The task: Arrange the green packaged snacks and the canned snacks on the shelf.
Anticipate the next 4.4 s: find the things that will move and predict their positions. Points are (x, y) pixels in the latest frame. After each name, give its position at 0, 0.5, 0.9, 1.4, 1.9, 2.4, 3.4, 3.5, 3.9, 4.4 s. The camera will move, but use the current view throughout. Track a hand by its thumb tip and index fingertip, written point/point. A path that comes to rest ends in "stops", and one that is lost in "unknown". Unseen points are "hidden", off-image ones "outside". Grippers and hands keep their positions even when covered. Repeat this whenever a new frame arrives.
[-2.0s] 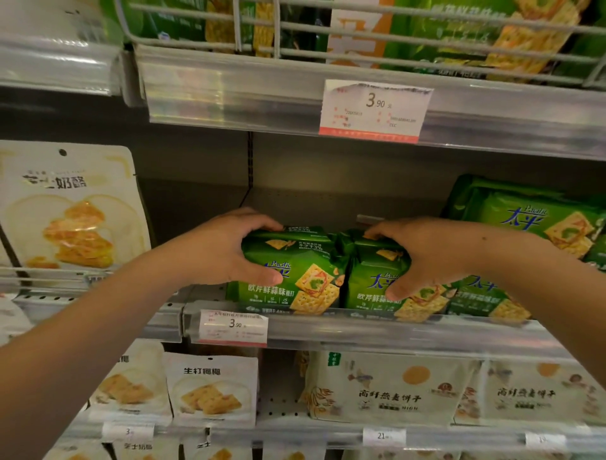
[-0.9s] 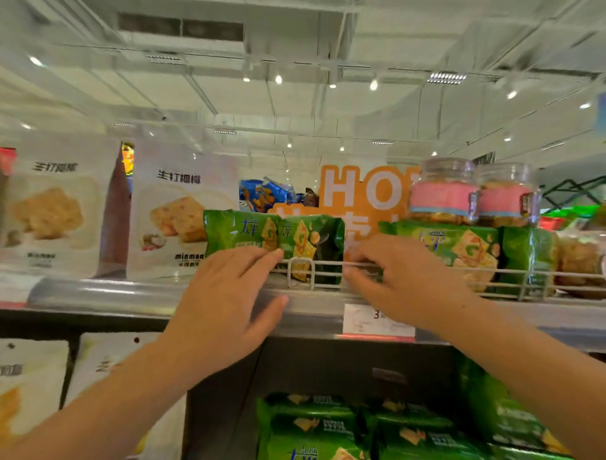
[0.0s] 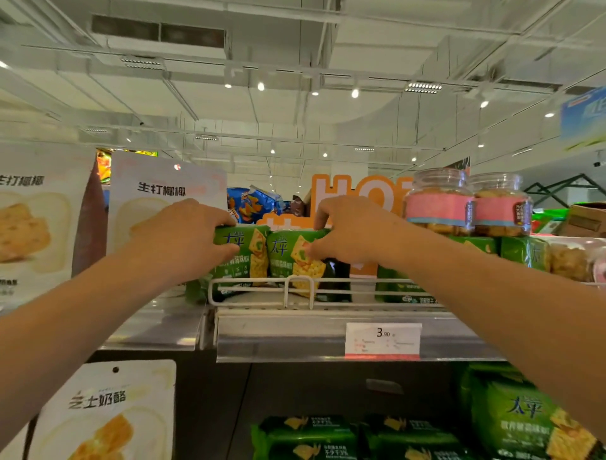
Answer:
green cracker pack: (232, 261) (239, 262) (257, 259) hidden hidden hidden hidden hidden hidden hidden
green cracker pack: (305, 264) (324, 264) (330, 266) (332, 266) (332, 266) (328, 258) (328, 258) (328, 258) (328, 258) hidden
pink-label snack jar: (438, 203) (438, 203) (438, 203) (438, 203) (438, 203) (438, 203) (438, 203) (438, 203) (443, 205) (499, 175)
pink-label snack jar: (499, 205) (499, 205) (499, 205) (499, 205) (499, 205) (499, 205) (499, 205) (499, 205) (496, 206) (557, 171)
left hand: (241, 244)/(236, 224) (246, 249)/(256, 226) (286, 211)/(285, 226) (318, 264)/(324, 234) (326, 267)/(328, 217) (401, 321)/(406, 282) (524, 317)/(460, 284) (528, 275)/(480, 262) (485, 182)/(456, 176) (538, 146)/(509, 132)
right hand: (302, 248)/(316, 231) (347, 249)/(338, 227) (354, 254)/(344, 237) (356, 254)/(348, 233) (356, 252)/(348, 234) (476, 281)/(461, 257) (575, 295)/(543, 282) (577, 273)/(553, 277) (498, 168)/(486, 168) (563, 140)/(568, 138)

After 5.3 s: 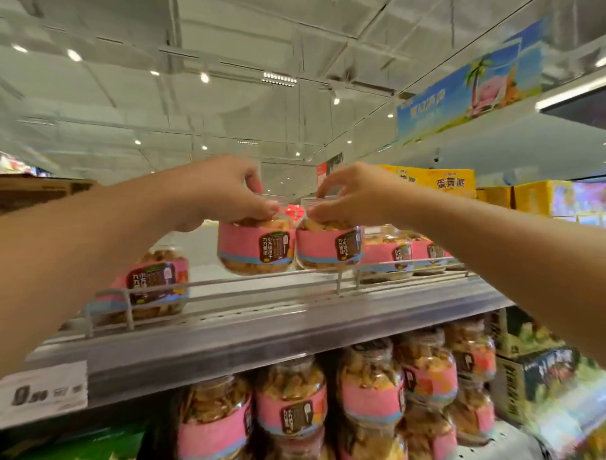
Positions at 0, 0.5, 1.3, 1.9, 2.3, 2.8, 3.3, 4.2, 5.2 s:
pink-label snack jar: (257, 237) (264, 262) stops
pink-label snack jar: (329, 235) (333, 257) stops
pink-label snack jar: (2, 278) (2, 278) (2, 278) (9, 278) (60, 270) (37, 282) (32, 283) (259, 179) (263, 182)
pink-label snack jar: (142, 285) (142, 285) (142, 285) (139, 275) (158, 272) (158, 274) (156, 273) (333, 178) (331, 182)
left hand: (281, 209)/(261, 200) (276, 233)/(266, 226) (175, 165)/(179, 170) (7, 265)/(39, 230) (62, 206)/(81, 224) (64, 238)/(83, 235) (39, 246)/(84, 231) (282, 147)/(273, 154) (279, 162)/(261, 147)
right hand: (303, 209)/(312, 199) (306, 228)/(324, 224) (223, 206)/(220, 194) (82, 242)/(113, 230) (100, 241)/(130, 232) (96, 244)/(133, 231) (99, 245)/(133, 232) (302, 145)/(318, 149) (325, 157)/(319, 147)

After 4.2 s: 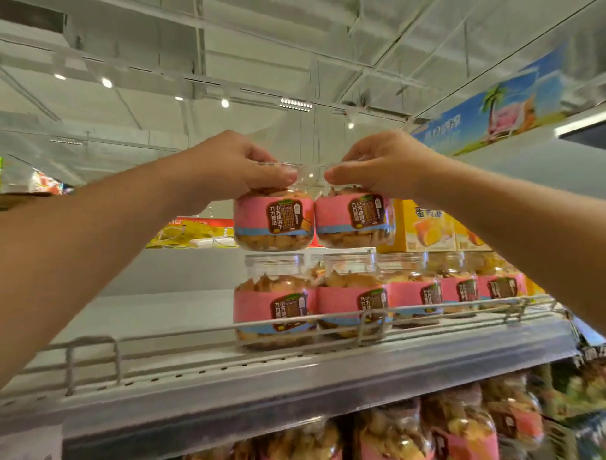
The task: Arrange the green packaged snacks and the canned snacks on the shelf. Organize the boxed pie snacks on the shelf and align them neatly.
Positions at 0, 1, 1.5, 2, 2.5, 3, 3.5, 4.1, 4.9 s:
yellow egg pie box: (426, 226) (426, 226) (426, 226) (426, 226) (426, 226) (426, 226) (426, 226) (433, 213) outside
yellow egg pie box: (471, 233) (471, 233) (471, 233) (471, 233) (471, 233) (471, 233) (471, 233) (495, 219) outside
left hand: (302, 177)/(291, 182) (297, 192)/(278, 174) (297, 188)/(254, 159) (447, 325)/(457, 309) (509, 325)/(476, 308) (523, 304)/(492, 313) (443, 230)/(407, 193) (449, 226)/(436, 182) outside
right hand: (322, 173)/(338, 177) (346, 186)/(340, 175) (344, 183)/(343, 157) (473, 303)/(451, 277) (541, 322)/(517, 291) (559, 308)/(517, 300) (476, 229)/(469, 185) (498, 226)/(491, 188) outside

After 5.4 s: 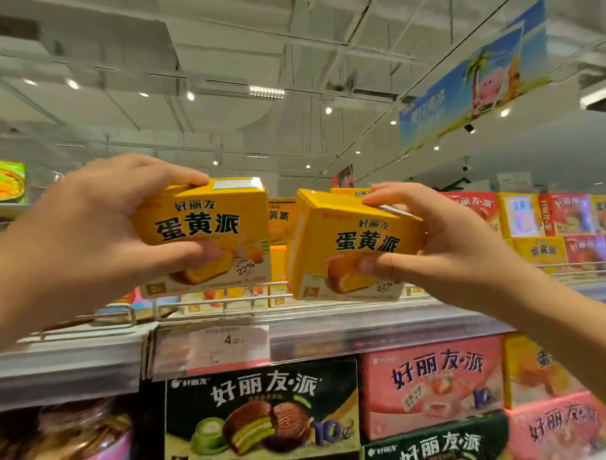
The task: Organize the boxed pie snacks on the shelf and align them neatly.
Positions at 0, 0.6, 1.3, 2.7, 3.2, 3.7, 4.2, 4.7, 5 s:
yellow egg pie box: (202, 237) (131, 231) (205, 202) (218, 214) (218, 214) hidden hidden hidden hidden
yellow egg pie box: (356, 247) (282, 195) (298, 215) (295, 214) (295, 214) (295, 214) (295, 214) (295, 214) hidden
red chocolate pie box: (473, 209) (473, 209) (473, 209) (473, 209) (473, 209) (473, 209) (473, 209) (485, 213) (560, 210)
left hand: (202, 251)/(206, 177) (142, 240)/(146, 174) (220, 203)/(215, 183) (310, 303)/(319, 263) (429, 320)/(408, 277) (477, 304)/(433, 273) (481, 218)/(451, 188) (486, 224)/(473, 190) (560, 226)/(539, 182)
right hand: (368, 268)/(359, 203) (279, 195)/(283, 163) (296, 215)/(301, 196) (357, 253)/(353, 218) (512, 294)/(494, 264) (549, 288)/(525, 261) (548, 281)/(524, 261) (554, 277)/(525, 262) (588, 260)/(561, 235)

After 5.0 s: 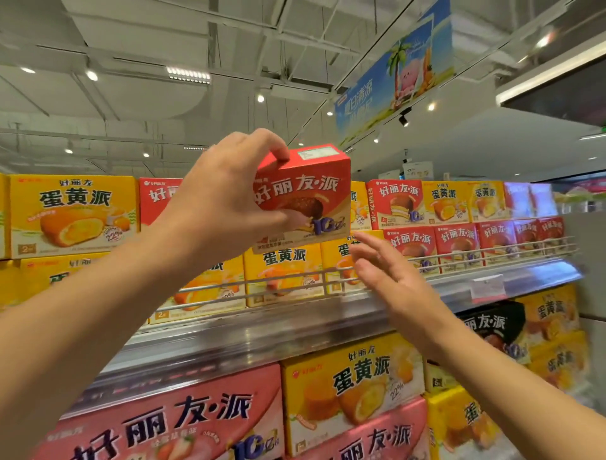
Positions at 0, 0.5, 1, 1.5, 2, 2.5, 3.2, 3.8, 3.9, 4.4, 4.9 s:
red chocolate pie box: (301, 199) (466, 303) outside outside (605, 242) (487, 143) (448, 198) stops
yellow egg pie box: (445, 202) (445, 202) (445, 202) (445, 202) (477, 183) (489, 187) (456, 208) (458, 214) (465, 214) (505, 224) (539, 213)
yellow egg pie box: (486, 201) (486, 201) (486, 201) (486, 201) (486, 201) (486, 201) (486, 201) (486, 201) (486, 201) (491, 199) (532, 185)
left hand: (306, 221)/(288, 160) (466, 328)/(466, 255) outside/(585, 218) (459, 213)/(428, 184) (485, 188)/(473, 155) (507, 192)/(474, 153) (468, 213)/(442, 179) (473, 217)/(447, 186) (481, 217)/(453, 186) (521, 227)/(490, 193) (555, 218)/(521, 180)
right hand: (352, 264)/(343, 231) (472, 310)/(468, 252) outside outside outside/(594, 211) (491, 135)/(480, 114) (446, 188)/(431, 179) (460, 184)/(444, 163) (477, 185)/(461, 162) (493, 204)/(492, 179) (542, 190)/(521, 154)

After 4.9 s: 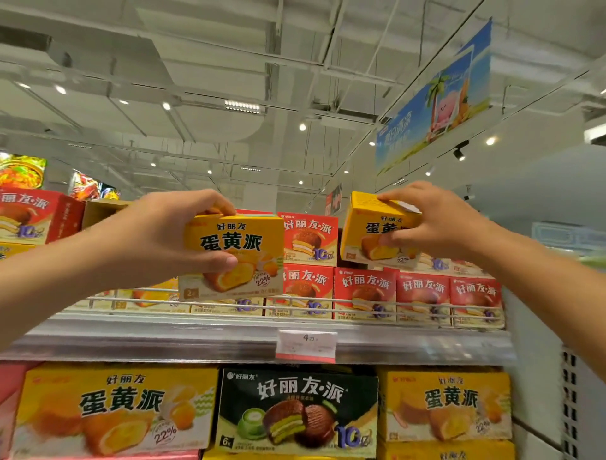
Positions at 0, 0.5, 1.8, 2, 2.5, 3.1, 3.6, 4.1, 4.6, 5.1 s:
yellow egg pie box: (231, 257) (91, 293) outside outside outside outside outside outside outside outside
yellow egg pie box: (382, 231) (261, 324) (41, 166) (61, 185) (58, 188) (78, 220) (73, 224) stops
yellow egg pie box: (164, 226) (164, 226) (164, 226) (164, 226) (164, 226) (164, 226) (137, 223) (107, 222) outside hidden
left hand: (232, 265)/(243, 219) (76, 309)/(102, 254) outside outside outside outside outside outside outside outside
right hand: (380, 238)/(374, 194) (266, 339)/(255, 271) (58, 172)/(65, 129) (75, 189)/(81, 152) (79, 188)/(79, 157) (84, 219)/(110, 183) (149, 225)/(152, 208) (147, 228)/(159, 209) outside/(20, 163) outside/(8, 183)

